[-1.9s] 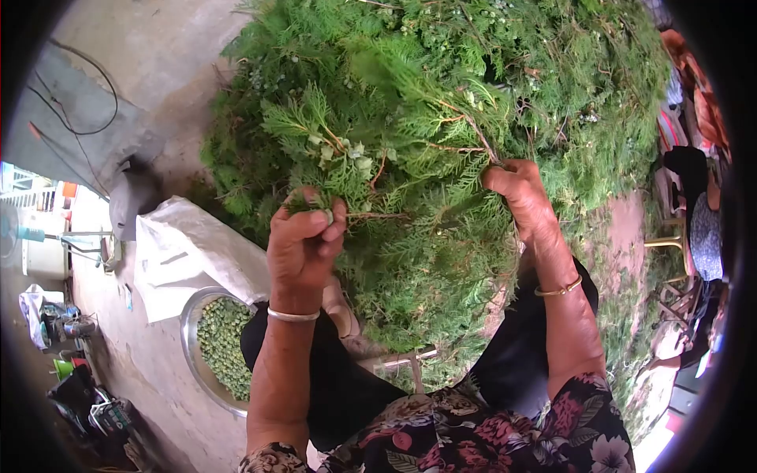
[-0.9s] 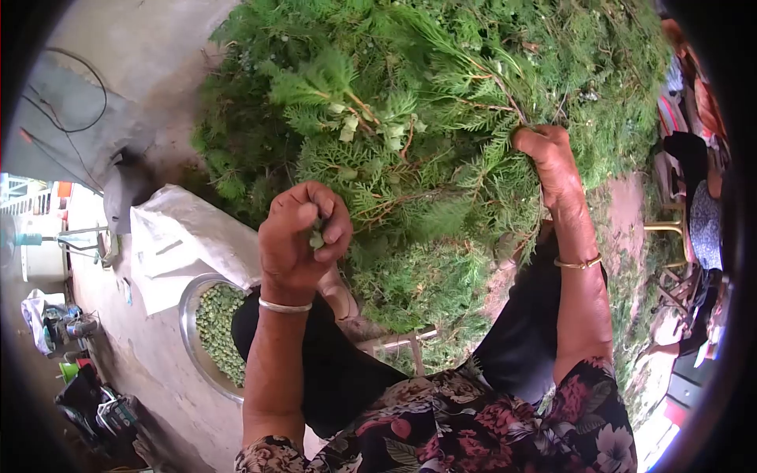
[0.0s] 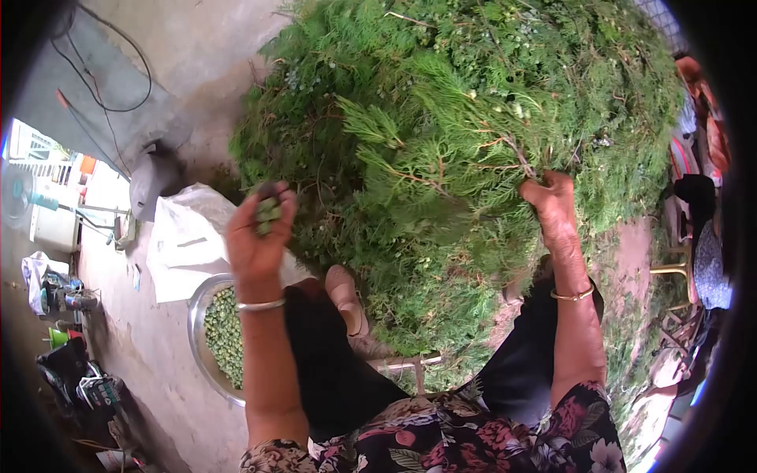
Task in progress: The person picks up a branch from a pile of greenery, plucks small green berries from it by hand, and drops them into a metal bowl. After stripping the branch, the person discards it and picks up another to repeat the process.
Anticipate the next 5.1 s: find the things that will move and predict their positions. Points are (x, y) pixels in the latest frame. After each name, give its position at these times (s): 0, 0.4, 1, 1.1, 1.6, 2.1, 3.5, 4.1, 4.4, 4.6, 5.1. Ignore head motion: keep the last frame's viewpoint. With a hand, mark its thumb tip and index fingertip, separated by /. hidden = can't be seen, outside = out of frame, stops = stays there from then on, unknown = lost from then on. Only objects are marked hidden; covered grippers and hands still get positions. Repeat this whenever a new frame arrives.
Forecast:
green cypress branch: (455, 160) (462, 191) (502, 362) (497, 381) (446, 361) (355, 365) (332, 348) (328, 354) (334, 350) stops
left hand: (250, 201)/(265, 189) (230, 344)/(210, 328) (372, 433)/(375, 383) (388, 425)/(391, 391) (349, 393)/(370, 380) (314, 401)/(317, 390) (317, 391)/(308, 387) (312, 394)/(301, 382) (318, 391)/(308, 386) (324, 388)/(313, 387) (316, 391)/(314, 387)
right hand: (525, 186)/(531, 193) (572, 234)/(563, 229) (558, 385)/(549, 360) (544, 397)/(536, 374) (476, 386)/(490, 381) (379, 414)/(370, 399) (338, 388)/(340, 384) (338, 393)/(337, 387) (340, 394)/(341, 390) stops

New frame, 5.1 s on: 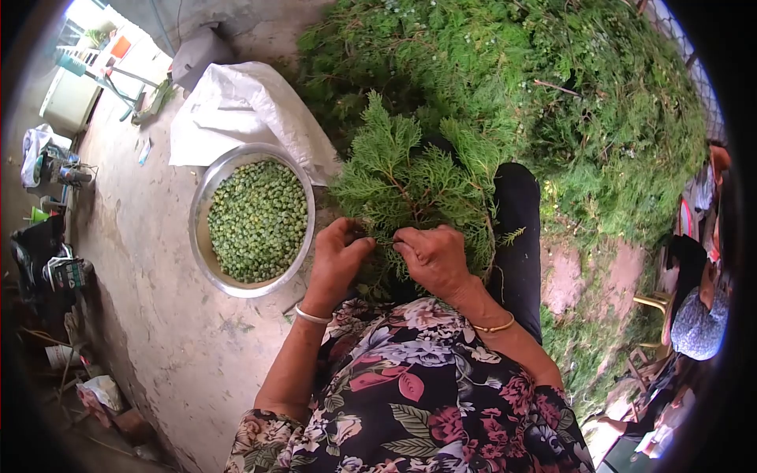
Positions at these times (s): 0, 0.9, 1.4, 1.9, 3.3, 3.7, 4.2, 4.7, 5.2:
left hand: (372, 239)/(368, 236) (356, 242)/(344, 226) (361, 230)/(353, 225) (233, 227)/(213, 208) (372, 229)/(369, 224) (345, 256)/(347, 248) (379, 263)/(380, 248) (365, 275)/(361, 277) (372, 266)/(364, 263)

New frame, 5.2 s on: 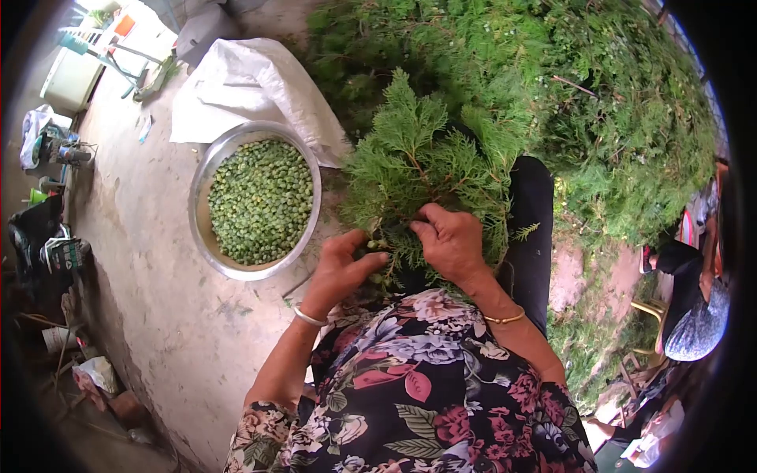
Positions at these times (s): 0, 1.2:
left hand: (385, 255)/(376, 251) (252, 232)/(235, 203)

